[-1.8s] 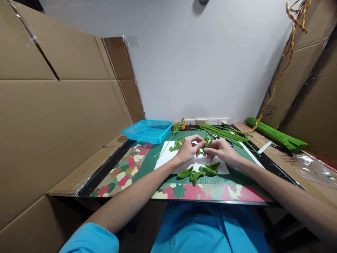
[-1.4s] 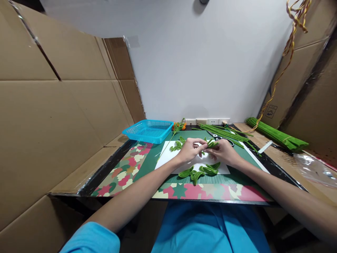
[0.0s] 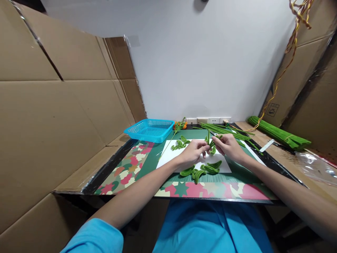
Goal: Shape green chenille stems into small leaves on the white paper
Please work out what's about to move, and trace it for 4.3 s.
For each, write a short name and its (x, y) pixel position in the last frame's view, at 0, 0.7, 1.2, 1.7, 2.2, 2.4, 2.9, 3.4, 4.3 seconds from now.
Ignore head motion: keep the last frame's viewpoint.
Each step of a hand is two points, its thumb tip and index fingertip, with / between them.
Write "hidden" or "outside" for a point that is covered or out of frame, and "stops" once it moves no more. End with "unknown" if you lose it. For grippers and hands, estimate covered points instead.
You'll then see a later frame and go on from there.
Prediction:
left hand: (213, 146)/(211, 153) (203, 153)/(208, 155) (207, 152)/(208, 155) (211, 140)/(207, 140) (209, 137)/(206, 138) (211, 139)/(208, 140) stops
right hand: (212, 137)/(221, 152) (209, 146)/(215, 152) (210, 144)/(215, 152) (212, 137)/(212, 134) (214, 135)/(215, 133) (211, 138)/(213, 137) (208, 142)/(209, 141) (209, 141)/(209, 138) (208, 143)/(208, 145)

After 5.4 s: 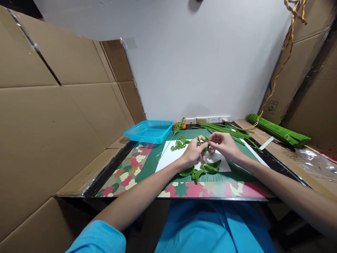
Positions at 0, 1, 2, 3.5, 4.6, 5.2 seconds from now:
right hand: (207, 143)/(209, 143) (210, 145)/(210, 144) (206, 141)/(209, 144) (211, 137)/(205, 131) (209, 140)/(210, 143) (209, 142)/(209, 144)

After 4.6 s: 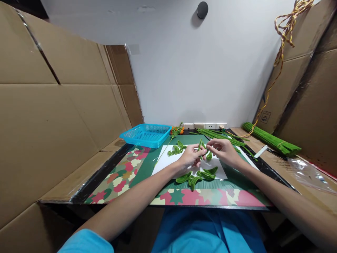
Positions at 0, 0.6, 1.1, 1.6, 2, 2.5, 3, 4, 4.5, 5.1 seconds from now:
right hand: (207, 147)/(207, 149) (207, 148)/(207, 150) (212, 146)/(203, 142) (209, 149)/(206, 151) (209, 148)/(206, 148) (208, 148)/(208, 151) (207, 151)/(207, 153) (206, 151)/(206, 149) (206, 151)/(207, 150) (206, 152)/(208, 152)

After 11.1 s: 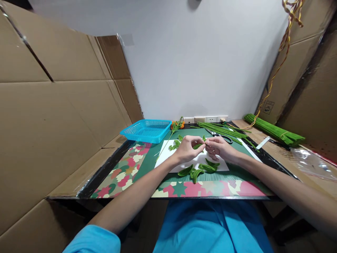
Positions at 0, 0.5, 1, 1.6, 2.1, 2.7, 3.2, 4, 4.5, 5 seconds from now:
left hand: (207, 146)/(207, 148) (205, 147)/(205, 150) (207, 145)/(205, 149) (210, 143)/(210, 145) (207, 141)/(206, 144) (209, 145)/(206, 148) (207, 144)/(206, 145) (205, 138)/(203, 146) (211, 148)/(205, 153) (210, 145)/(207, 151)
right hand: (206, 142)/(211, 149) (204, 142)/(212, 149) (207, 141)/(213, 148) (210, 142)/(213, 148) (208, 138)/(211, 145) (209, 142)/(212, 150) (206, 140)/(213, 147) (212, 134)/(218, 143) (209, 137)/(218, 146) (210, 134)/(219, 143)

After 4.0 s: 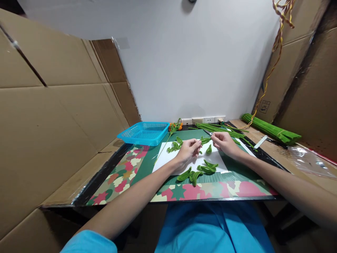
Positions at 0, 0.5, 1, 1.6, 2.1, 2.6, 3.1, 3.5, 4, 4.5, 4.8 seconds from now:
left hand: (203, 140)/(201, 147) (209, 149)/(204, 155) (208, 146)/(205, 152) (212, 156)/(201, 157) (211, 149)/(204, 152) (209, 147)/(206, 150) (206, 143)/(204, 146) (206, 141)/(204, 143) (207, 142)/(205, 145) (206, 141)/(205, 144) (206, 144)/(201, 138)
right hand: (210, 136)/(216, 144) (207, 138)/(216, 147) (208, 136)/(217, 144) (204, 141)/(211, 151) (204, 140)/(210, 146) (203, 143)/(210, 150) (202, 142)/(208, 148) (205, 139)/(210, 144) (206, 139)/(210, 145) (204, 139)/(206, 145) (207, 135)/(205, 135)

